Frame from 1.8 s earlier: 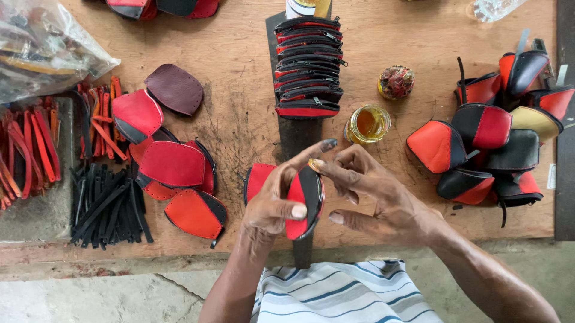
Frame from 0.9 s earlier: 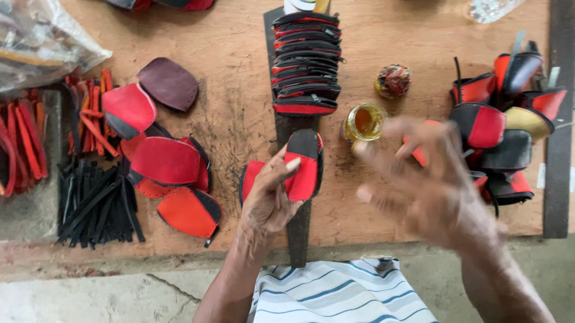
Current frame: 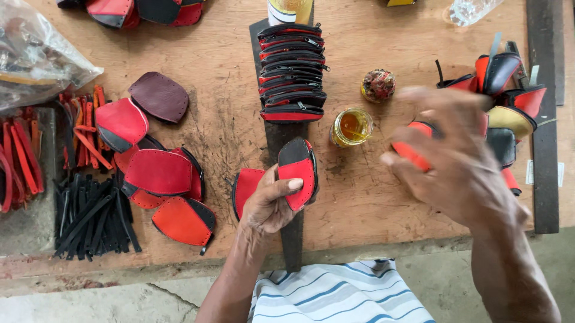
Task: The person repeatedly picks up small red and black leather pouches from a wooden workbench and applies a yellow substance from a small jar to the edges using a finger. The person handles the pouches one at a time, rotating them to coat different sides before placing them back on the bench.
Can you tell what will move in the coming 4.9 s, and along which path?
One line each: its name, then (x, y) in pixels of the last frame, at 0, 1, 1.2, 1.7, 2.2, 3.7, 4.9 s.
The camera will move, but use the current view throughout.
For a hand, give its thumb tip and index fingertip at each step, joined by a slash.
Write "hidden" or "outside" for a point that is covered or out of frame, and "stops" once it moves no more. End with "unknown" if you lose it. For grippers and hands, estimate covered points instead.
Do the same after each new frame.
red and black leather pouch: (297, 174) (290, 176) (290, 169) (284, 161) (281, 159) (274, 190) (272, 205)
left hand: (296, 183)/(304, 161) (292, 180)/(304, 167) (289, 171)/(299, 163) (283, 161)/(291, 150) (280, 159)/(283, 150) (277, 192)/(287, 177) (277, 209)/(293, 189)
right hand: (387, 162)/(394, 140) (332, 233)/(308, 192) (325, 216)/(303, 190) (335, 196)/(298, 177) (335, 192)/(299, 175) (338, 204)/(326, 169) (335, 202)/(316, 182)

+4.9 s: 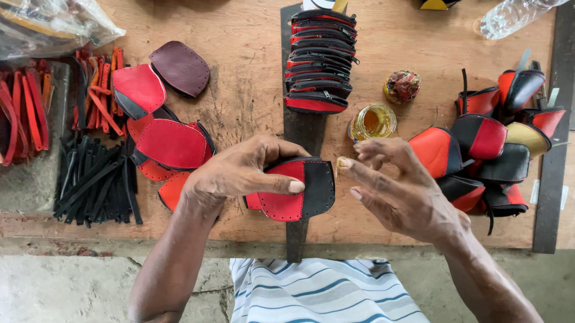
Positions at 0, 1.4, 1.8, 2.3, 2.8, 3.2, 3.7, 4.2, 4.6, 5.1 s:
red and black leather pouch: (296, 188) (299, 163) (297, 157) (297, 157) (296, 149) (293, 138) (291, 128) (292, 125) stops
left hand: (302, 193)/(317, 176) (303, 170)/(302, 137) (298, 165)/(300, 128) (301, 164)/(310, 115) (299, 157)/(301, 115) (299, 144)/(296, 108) (299, 135)/(294, 103) (300, 130)/(292, 97) (301, 129)/(292, 98) (296, 128)/(276, 91)
right hand: (354, 195)/(344, 171) (348, 190)/(333, 154) (348, 193)/(328, 162) (361, 176)/(336, 150) (361, 178)/(334, 154) (364, 179)/(333, 152) (352, 178)/(331, 152) (358, 178)/(329, 152) (355, 184)/(322, 158) (387, 172)/(390, 134)

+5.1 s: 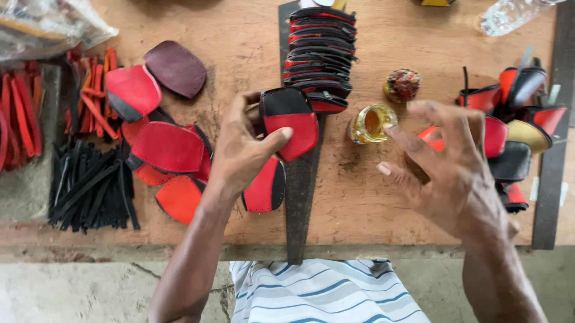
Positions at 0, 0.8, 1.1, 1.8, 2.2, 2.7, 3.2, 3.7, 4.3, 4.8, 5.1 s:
red and black leather pouch: (289, 123) (285, 153) (297, 165) (291, 183) (292, 181) (292, 178) (294, 170) (296, 163) (296, 157) stops
left hand: (290, 129)/(269, 92) (280, 155)/(274, 136) (297, 163)/(299, 147) (300, 185)/(309, 162) (299, 179)/(305, 155) (298, 175)/(304, 152) (293, 168)/(298, 141) (293, 167)/(293, 132) (291, 156)/(297, 120) (291, 152)/(294, 115) (291, 153)/(295, 115)
right hand: (381, 171)/(384, 133) (399, 161)/(396, 131) (424, 167)/(450, 129) (350, 214)/(334, 160) (354, 222)/(345, 170) (355, 223)/(344, 180) (351, 209)/(337, 163) (347, 202)/(335, 158) (347, 196)/(335, 158) (354, 176)/(332, 163) (373, 171)/(336, 153)

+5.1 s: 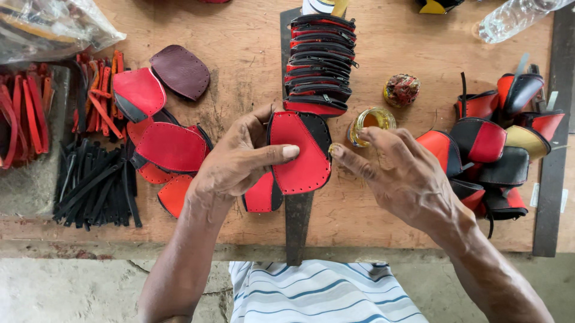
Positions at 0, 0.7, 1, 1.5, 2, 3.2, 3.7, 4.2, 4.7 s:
red and black leather pouch: (299, 153) (293, 133) (295, 131) (301, 129) (301, 127) (305, 138) (301, 132) (317, 138) (334, 113)
left hand: (295, 151)/(300, 113) (288, 135)/(288, 105) (292, 133)/(292, 102) (301, 130)/(297, 102) (298, 130)/(298, 101) (300, 136)/(298, 108) (297, 129)/(294, 102) (318, 139)/(317, 125) (342, 114)/(343, 101)
right hand: (377, 172)/(340, 152) (361, 185)/(329, 168) (374, 174)/(341, 147) (394, 158)/(393, 129) (346, 201)/(344, 143) (349, 190)/(357, 132) (341, 198)/(333, 150) (366, 216)/(361, 199) (382, 195)/(380, 177)

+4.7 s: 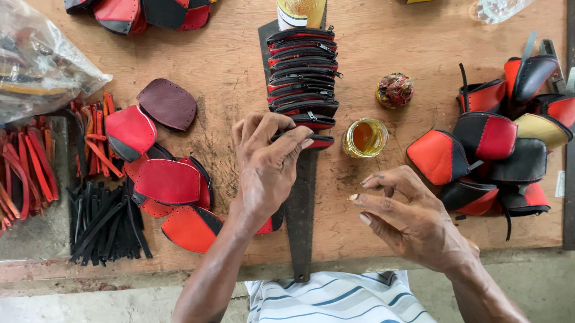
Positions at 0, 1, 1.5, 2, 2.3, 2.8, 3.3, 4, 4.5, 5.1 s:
red and black leather pouch: (304, 141) (298, 131) (292, 138) stops
red and black leather pouch: (271, 220) (271, 220) (271, 220) (272, 205) (295, 194) (275, 189) (281, 190) (297, 212) (288, 209) (289, 207)
left hand: (309, 143)/(308, 130) (305, 138)/(301, 116) (267, 177)/(248, 148) (264, 198)/(251, 183) (283, 190)/(267, 176) (267, 199)/(282, 176) (273, 207)/(269, 163) (303, 236)/(307, 212) (287, 220)/(296, 207) (288, 218)/(296, 207)
right hand: (365, 218)/(358, 201) (364, 217)/(359, 200) (345, 221)/(337, 205) (389, 186)/(395, 140) (374, 183)/(366, 148) (379, 180)/(374, 147) (428, 153)/(460, 126) (322, 244)/(332, 176) (315, 268)/(299, 205) (319, 238)/(300, 218)

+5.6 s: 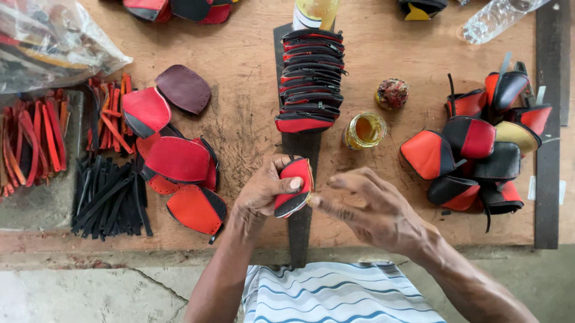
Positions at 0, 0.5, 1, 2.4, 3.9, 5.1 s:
red and black leather pouch: (293, 188) (295, 197) (293, 186) (307, 183) (304, 162) (306, 164)
left hand: (297, 183)/(304, 173) (299, 197)/(305, 189) (297, 175)/(303, 173) (308, 186)/(309, 170) (300, 166)/(308, 139) (302, 179)/(307, 143)
right hand: (344, 200)/(315, 191) (340, 193)/(319, 169) (331, 214)/(308, 201) (388, 226)/(393, 150) (340, 196)/(311, 173) (340, 177)/(318, 149)

